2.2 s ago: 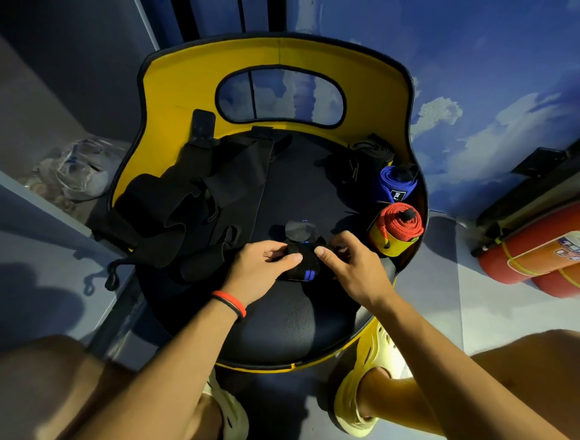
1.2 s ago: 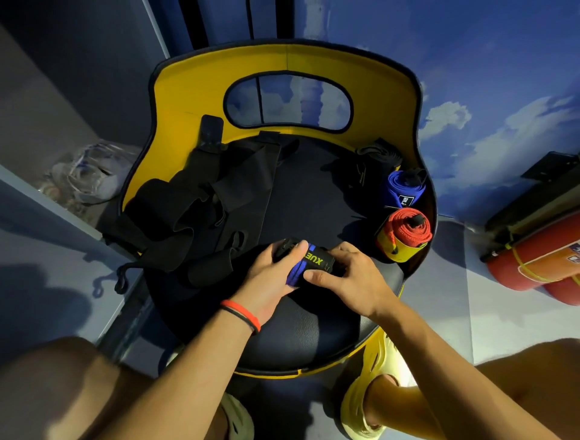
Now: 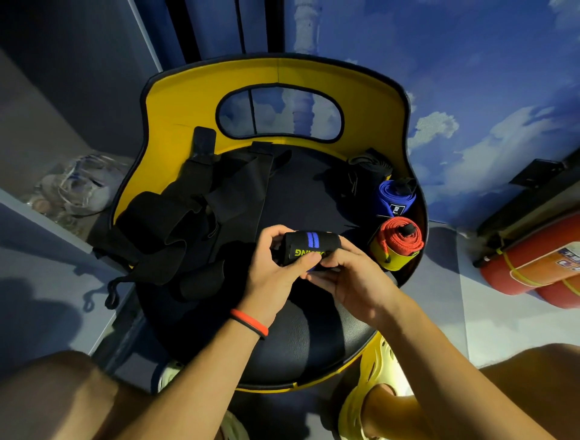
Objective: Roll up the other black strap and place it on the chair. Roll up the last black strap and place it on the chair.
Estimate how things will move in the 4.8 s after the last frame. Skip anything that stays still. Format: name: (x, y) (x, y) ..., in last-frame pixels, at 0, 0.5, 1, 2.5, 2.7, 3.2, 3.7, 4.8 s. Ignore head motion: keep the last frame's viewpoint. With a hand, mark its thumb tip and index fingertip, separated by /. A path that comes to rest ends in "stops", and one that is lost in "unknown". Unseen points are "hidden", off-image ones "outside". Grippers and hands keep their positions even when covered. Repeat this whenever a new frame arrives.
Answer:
black strap with blue stripes: (308, 248) (313, 224) (320, 161) hidden (336, 141) stops
black strap with yellow lettering: (236, 191) (236, 191) (236, 191) (236, 191) (236, 191) (236, 191) (257, 201) (273, 250)
left hand: (315, 259)/(295, 235) (303, 221)/(303, 207) (266, 200)/(271, 193) (250, 187)/(252, 189) (244, 185)/(243, 185) (229, 227)/(205, 187) (252, 218)/(256, 205) (248, 199)/(247, 198)
right hand: (318, 261)/(306, 244) (317, 231)/(322, 202) (316, 176)/(322, 140) (316, 164)/(321, 139) (290, 178)/(288, 159) (244, 206)/(246, 177) (263, 187)/(252, 168) (290, 243)/(252, 232)

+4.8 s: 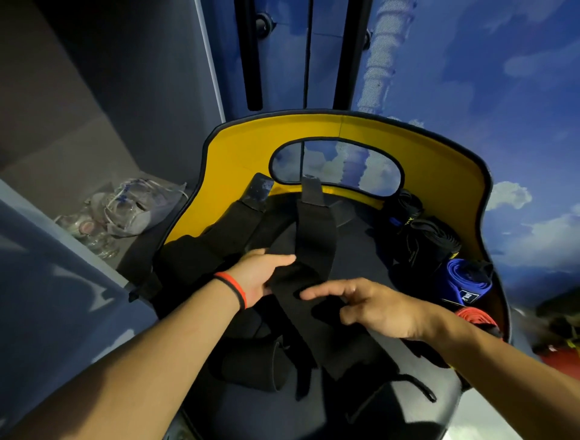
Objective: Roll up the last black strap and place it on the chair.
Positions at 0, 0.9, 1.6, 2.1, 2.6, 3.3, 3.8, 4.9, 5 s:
black strap with white label: (315, 231) (353, 277) (357, 261) (336, 263) (327, 264) (325, 200) stops
black strap with shiny velcro tab: (207, 249) (207, 249) (207, 249) (207, 249) (207, 249) (228, 222) (202, 256) (325, 264) (342, 274)
black strap with yellow lettering: (313, 313) (278, 293) (281, 238) (260, 246) (260, 246) (260, 246) (260, 246) (241, 228) (246, 221)
left hand: (295, 257)/(292, 254) (261, 212)/(260, 228) (296, 246)/(287, 227) (342, 278)/(324, 224) (319, 295)/(325, 264) (235, 243)/(233, 226) (207, 222)/(195, 233) (277, 264)/(286, 239) (271, 253)/(262, 217)
right hand: (343, 324)/(301, 304) (372, 212)/(353, 235) (363, 228)/(329, 247) (348, 239)/(350, 244) (329, 281)/(330, 246) (288, 286)/(282, 242) (274, 283)/(270, 256) (327, 239)/(314, 253) (340, 235)/(325, 243)

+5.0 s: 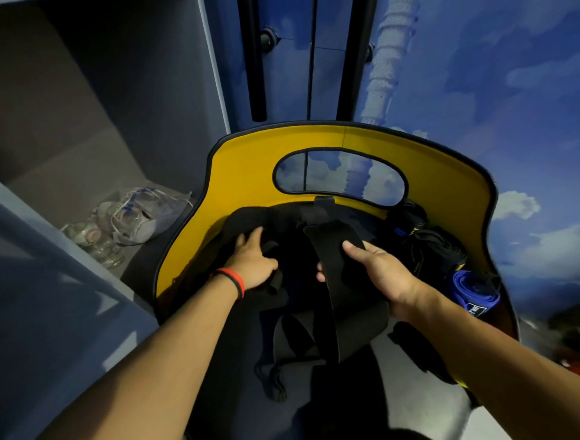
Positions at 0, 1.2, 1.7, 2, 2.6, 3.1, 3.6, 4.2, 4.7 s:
black strap with white label: (328, 209) (328, 209) (335, 227) (340, 240) (351, 271) (343, 277) (358, 282) (365, 268) (366, 271)
black strap with shiny velcro tab: (344, 286) (338, 283) (327, 276) (325, 278) (350, 262) (339, 267) (353, 271) (368, 257) (369, 260)
black strap with yellow lettering: (249, 231) (272, 223) (261, 230) stops
left hand: (274, 263)/(265, 227) (261, 227)/(271, 218) (298, 244)/(298, 235) (307, 232)/(307, 234) (322, 213)/(318, 205) (310, 218)/(311, 214) (332, 198)/(328, 202) (349, 197)/(354, 180) (364, 213)/(367, 196)
right hand: (343, 246)/(328, 253) (335, 248)/(326, 229) (335, 235)/(339, 250) (331, 236)/(333, 243) (369, 220)/(363, 227) (352, 228)/(343, 229) (363, 220)/(373, 214) (370, 206)/(371, 163) (378, 193)/(372, 189)

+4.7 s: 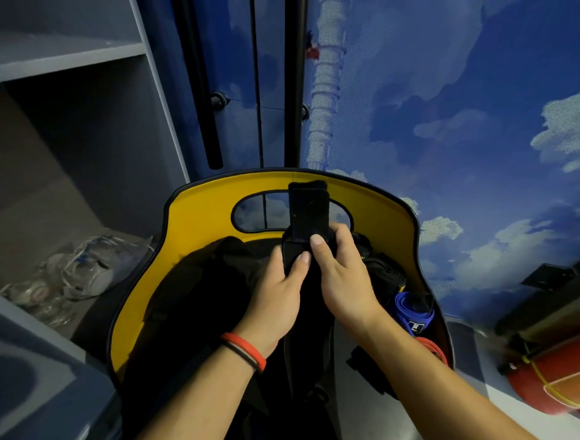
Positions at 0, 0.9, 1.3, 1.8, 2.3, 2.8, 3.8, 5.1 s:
black strap with white label: (310, 304) (297, 291) (307, 293) (294, 318) (299, 317) (293, 310) (306, 317) (305, 358)
black strap with shiny velcro tab: (309, 295) (295, 282) (305, 284) (292, 314) (298, 313) (293, 305) (305, 312) (305, 355)
left hand: (306, 252)/(308, 236) (282, 242)/(287, 240) (293, 252)/(283, 244) (286, 263)/(262, 253) (294, 313)/(278, 296) (288, 304)/(269, 299) (301, 331)/(288, 315) outside/(298, 427)
right hand: (314, 234)/(310, 230) (302, 248)/(291, 250) (315, 243)/(302, 245) (293, 268)/(301, 265) (295, 335)/(304, 339) (290, 312)/(294, 328) (304, 329)/(303, 333) (299, 353)/(308, 363)

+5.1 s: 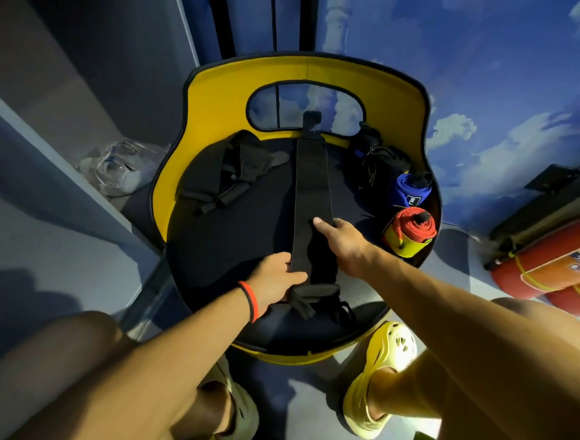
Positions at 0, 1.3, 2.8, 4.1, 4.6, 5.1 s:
black strap with white label: (314, 218) (310, 227) (319, 238) (319, 237) stops
black strap with shiny velcro tab: (314, 218) (310, 227) (319, 238) (319, 237) stops
left hand: (303, 276)/(306, 267) (293, 264)/(295, 268) (313, 311)/(315, 299) (312, 288)/(309, 288) (310, 277)/(312, 267) (312, 270)/(299, 277)
right hand: (309, 213)/(316, 228) (329, 285)/(341, 280) (337, 313)/(333, 287) (334, 306)/(334, 289) (334, 272)/(341, 268) (330, 292)/(330, 267)

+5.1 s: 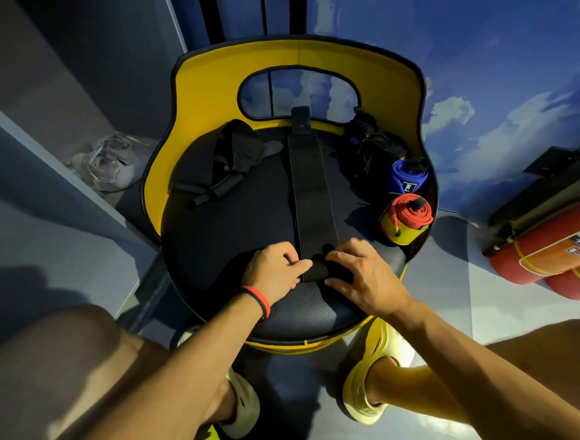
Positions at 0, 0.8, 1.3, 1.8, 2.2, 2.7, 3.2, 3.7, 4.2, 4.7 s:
black strap with white label: (314, 222) (315, 222) (311, 230) (310, 236) (308, 235) (306, 236) (311, 234) (309, 236) (308, 253) (308, 259)
black strap with shiny velcro tab: (314, 222) (315, 222) (311, 230) (310, 236) (308, 235) (306, 236) (311, 234) (309, 236) (308, 253) (308, 259)
left hand: (307, 260)/(294, 267) (305, 250)/(292, 264) (304, 255)/(299, 267) (295, 249)/(280, 273) (301, 265)/(296, 254) (299, 233)/(287, 252) (297, 227)/(287, 245) (303, 237)/(288, 244) (298, 244)/(286, 262) (301, 214)/(300, 226)
right hand: (326, 281)/(326, 257) (329, 275)/(328, 246) (329, 272)/(328, 250) (327, 278)/(326, 256) (324, 258)/(330, 252) (326, 279)/(318, 246) (324, 257)/(320, 239) (322, 236)/(336, 248) (315, 255)/(335, 257) (320, 290)/(310, 258)

